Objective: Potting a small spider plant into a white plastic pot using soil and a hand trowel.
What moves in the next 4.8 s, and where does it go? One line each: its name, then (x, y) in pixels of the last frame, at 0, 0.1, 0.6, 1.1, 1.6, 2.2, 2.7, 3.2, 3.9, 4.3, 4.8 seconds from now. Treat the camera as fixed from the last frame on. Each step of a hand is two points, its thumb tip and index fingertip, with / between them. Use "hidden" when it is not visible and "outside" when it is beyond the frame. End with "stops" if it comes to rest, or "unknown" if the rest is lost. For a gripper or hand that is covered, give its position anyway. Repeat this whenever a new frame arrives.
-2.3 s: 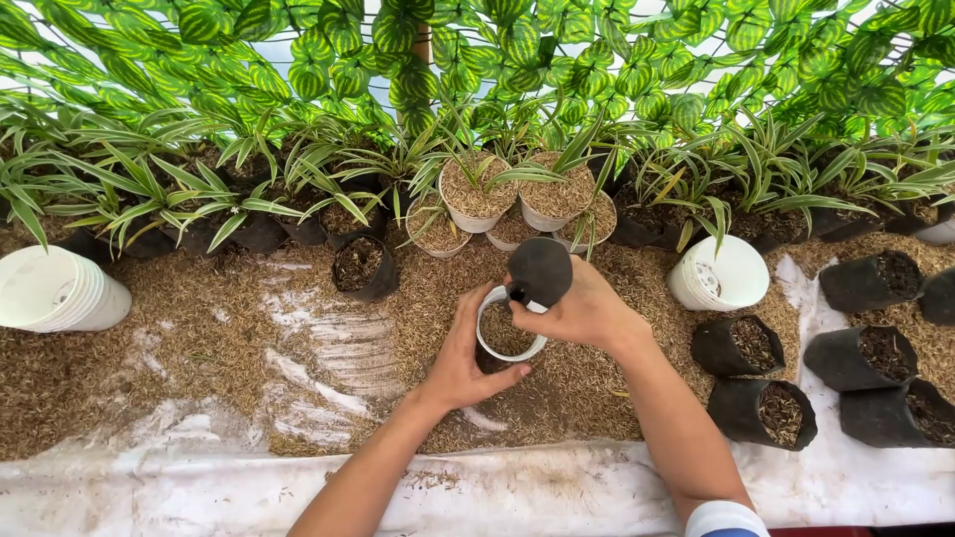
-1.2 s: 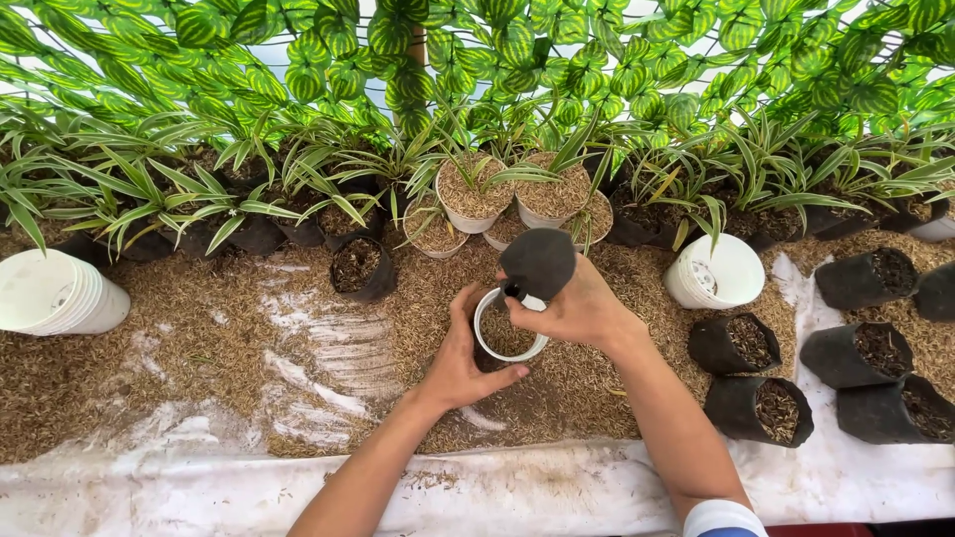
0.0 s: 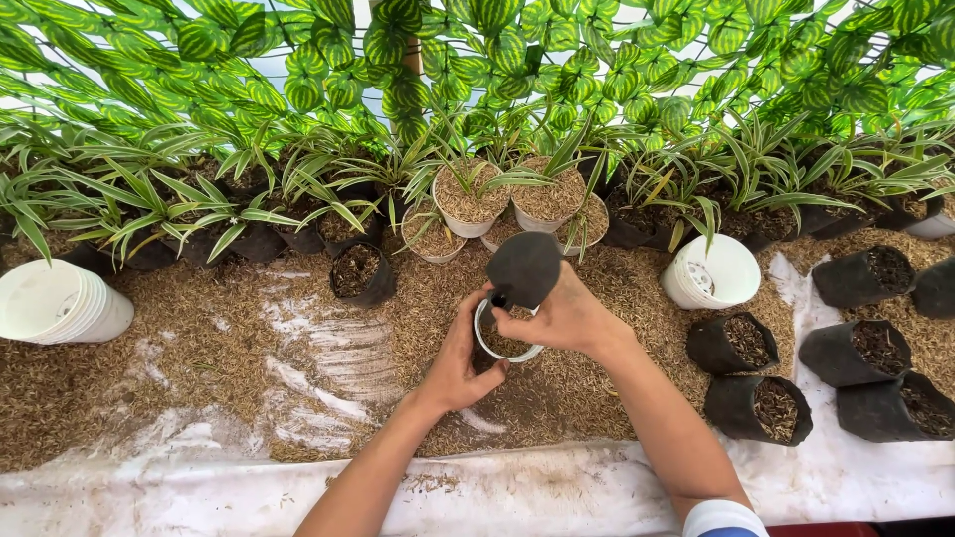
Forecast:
white plastic pot: (507, 328) (508, 328) (507, 328) (507, 328) (508, 329) (509, 327) (508, 330) (502, 331) (527, 389) (536, 415) (502, 334)
black hand trowel: (521, 276) (516, 281) (528, 274) (528, 279) (537, 277) (532, 275) (530, 288) (542, 281) (544, 278) (515, 308) (553, 276)
left hand: (509, 370)/(495, 294) (506, 371)/(493, 295) (513, 372)/(492, 298) (514, 373)/(493, 297) (517, 374)/(495, 298) (520, 372)/(493, 300) (525, 373)/(497, 302) (528, 370)/(482, 303) (518, 436)/(532, 349) (520, 457)/(548, 375) (522, 378)/(489, 304)
right hand: (488, 314)/(490, 298) (492, 319)/(492, 303) (505, 327)/(513, 306) (509, 327)/(510, 304) (512, 317)/(510, 294) (506, 309)/(511, 293) (509, 320)/(503, 303) (526, 331)/(525, 309) (580, 291)/(577, 270) (548, 320)/(545, 325) (595, 284)/(590, 268)

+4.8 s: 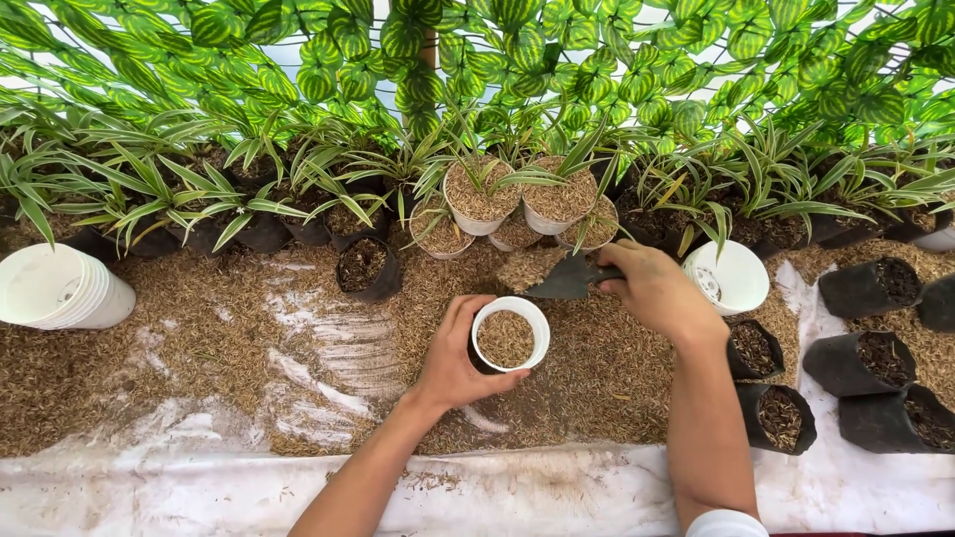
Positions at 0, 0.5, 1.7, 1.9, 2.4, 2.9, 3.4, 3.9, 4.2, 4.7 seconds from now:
black hand trowel: (561, 277) (565, 276) (529, 283) (541, 278) (543, 277) (540, 287) (541, 285) (537, 285) (546, 276) (544, 277)
right hand: (604, 287)/(599, 271) (609, 280)/(604, 260) (503, 340)/(503, 310) (515, 329)/(521, 294) (517, 322)/(517, 294) (494, 326)/(502, 311) (509, 324)/(509, 309) (503, 326)/(507, 306) (505, 317)/(509, 299) (511, 320)/(515, 297)

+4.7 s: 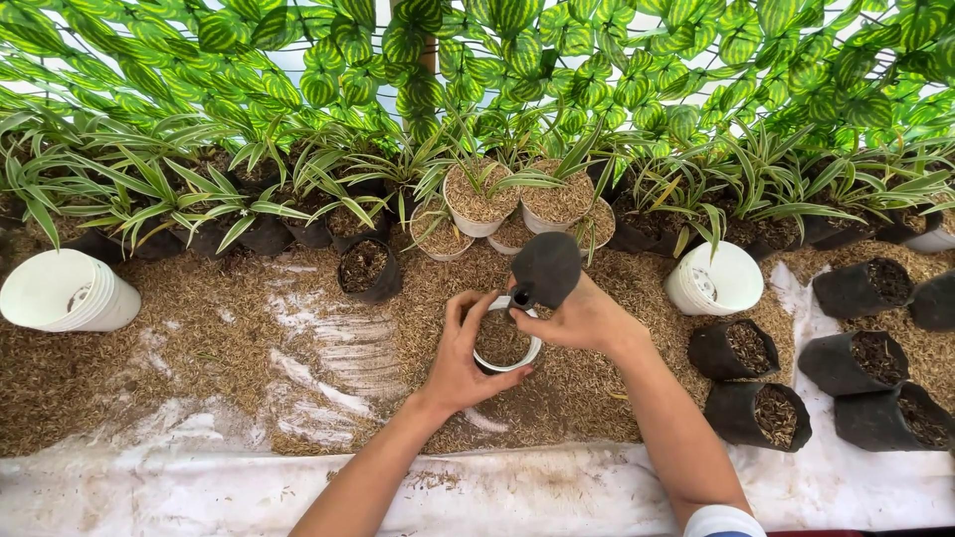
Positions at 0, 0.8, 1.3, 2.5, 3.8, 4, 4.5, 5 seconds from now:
black hand trowel: (543, 276) (543, 279) (543, 277) (537, 285) (570, 262) (603, 240) (602, 249) (583, 256)
small spider plant: (345, 198) (345, 198) (345, 198) (345, 198) (345, 198) (345, 198) (337, 203) (317, 207)
left hand: (530, 373)/(500, 294) (527, 378)/(500, 290) (519, 381)/(498, 294) (521, 382)/(510, 295) (517, 371)/(501, 289) (386, 270)/(388, 259) (356, 221)/(345, 208) (344, 213)/(328, 214)
right hand: (511, 318)/(515, 296) (509, 327)/(508, 295) (520, 322)/(521, 297) (519, 349)/(521, 315) (532, 312)/(530, 297) (572, 291)/(572, 276) (578, 299)/(589, 276) (598, 297)/(597, 275)

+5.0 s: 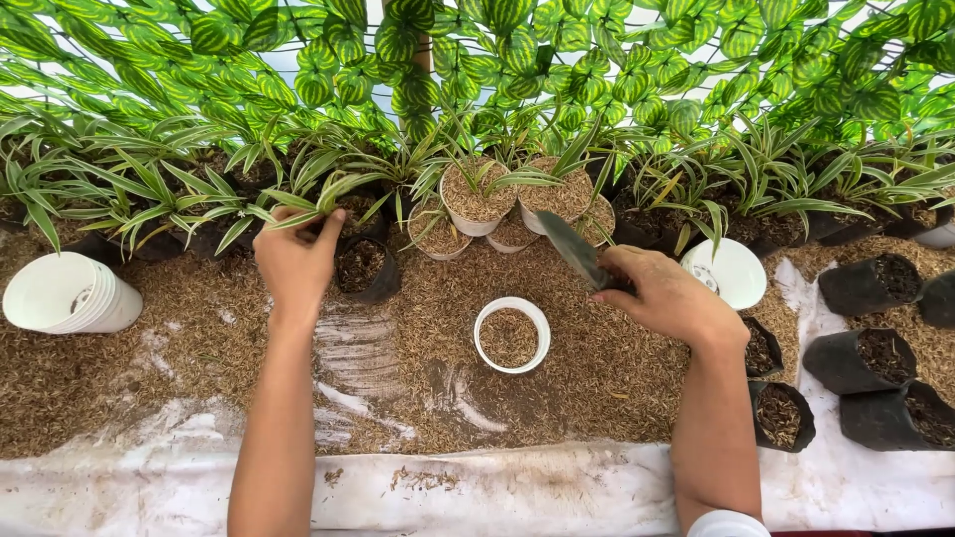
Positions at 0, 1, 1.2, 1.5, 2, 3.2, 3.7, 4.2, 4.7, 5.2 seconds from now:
black hand trowel: (579, 255) (592, 282) (590, 278) (588, 277) (507, 279) (553, 297) (569, 237) (623, 246) (567, 264) (559, 257)
small spider plant: (310, 209) (514, 321) (506, 325) (508, 326) (509, 334) (505, 342) (517, 339) (516, 327) (511, 322) (511, 318)
left hand: (338, 214)/(322, 215) (502, 335)/(509, 319) (512, 336)/(510, 324) (506, 342)/(507, 328) (511, 350)/(511, 334) (521, 385)/(510, 341) (500, 385)/(511, 342) (522, 375)/(516, 325) (529, 372)/(499, 298) (522, 373)/(498, 291)
right hand: (594, 296)/(593, 274) (634, 310)/(628, 301) (630, 305)/(623, 293) (628, 299)/(617, 285) (522, 286)/(513, 270) (597, 307)/(584, 284) (614, 276)/(601, 245) (562, 280)/(563, 254) (529, 304)/(553, 303) (520, 295)/(532, 284)

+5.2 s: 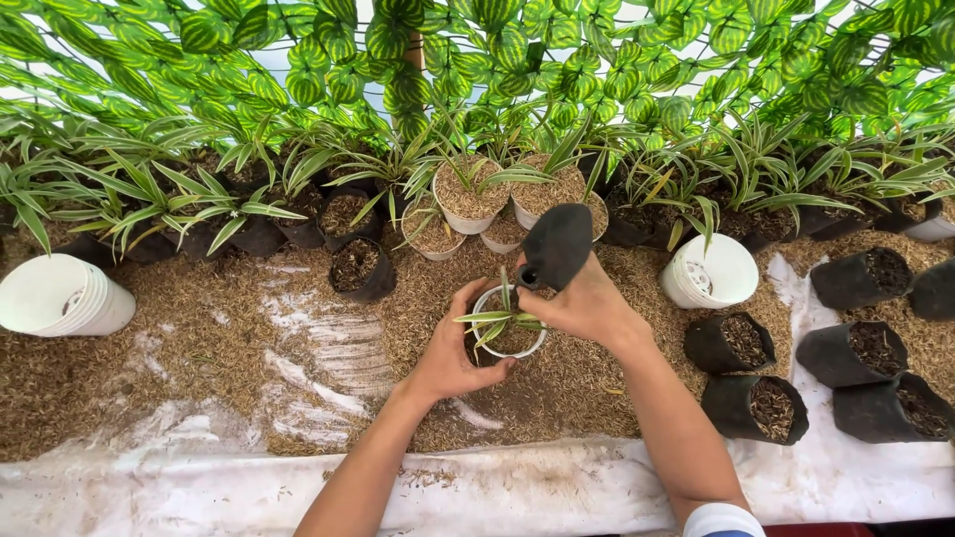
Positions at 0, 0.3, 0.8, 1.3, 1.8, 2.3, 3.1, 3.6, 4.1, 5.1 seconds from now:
white plastic pot: (507, 324) (507, 324) (494, 320) (488, 318) (492, 316) (494, 328) (518, 400) (494, 330) stops
black hand trowel: (552, 254) (548, 257) (547, 259) (541, 260) (573, 242) (595, 265) (495, 296) (568, 274) (563, 286) (534, 280)
small spider plant: (504, 315) (499, 317) (489, 317) (482, 317) (489, 313) (496, 319) (523, 385) (495, 323) (493, 316) (500, 315)
left hand: (517, 370)/(492, 288) (514, 370)/(492, 285) (518, 356)/(479, 285) (520, 351)/(471, 293) (511, 357)/(474, 290) (493, 374)/(490, 295) (487, 434)/(534, 362) (483, 376)/(502, 310) (517, 369)/(478, 286) (519, 376)/(465, 272)
right hand: (513, 292)/(526, 281) (498, 288)/(505, 289) (508, 287)/(523, 288) (506, 296)/(519, 304) (523, 272)/(525, 271) (640, 284)/(633, 265) (522, 308)/(519, 305) (611, 288)/(605, 274) (600, 298)/(591, 278) (582, 294)/(572, 268)

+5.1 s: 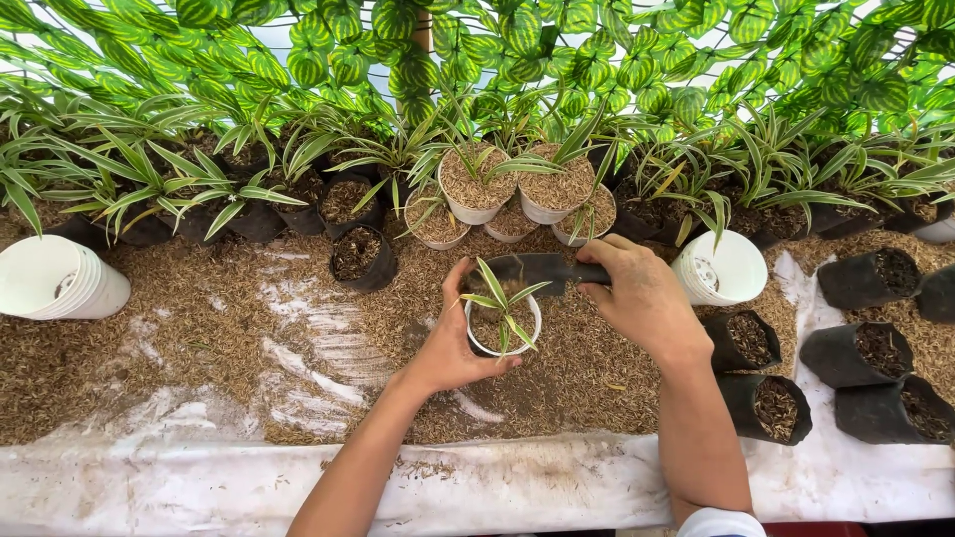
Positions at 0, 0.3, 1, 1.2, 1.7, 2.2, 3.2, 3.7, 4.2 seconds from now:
white plastic pot: (501, 322) (501, 322) (516, 347) (495, 313) (502, 322) (509, 322) (508, 321) stops
black hand trowel: (540, 274) (580, 209) (614, 249) (602, 252) (571, 246) (564, 247) (547, 255) stops
small spider plant: (504, 309) (505, 310) (522, 336) (496, 304) (504, 313) (512, 311) (508, 312) stops
left hand: (523, 371)/(469, 264) (519, 372)/(483, 273) (522, 395)/(519, 312) (511, 355)/(488, 279) (522, 368)/(500, 286) (525, 366)/(508, 296) (532, 370)/(486, 283) (531, 370)/(477, 276) (520, 370)/(469, 265)
right hand: (588, 289)/(579, 263) (607, 255)/(603, 226) (565, 289)/(563, 262) (553, 288)/(556, 265) (530, 283)/(536, 275) (524, 282)/(531, 270) (506, 286)/(501, 270) (516, 284)/(517, 269) (513, 283)/(515, 274)

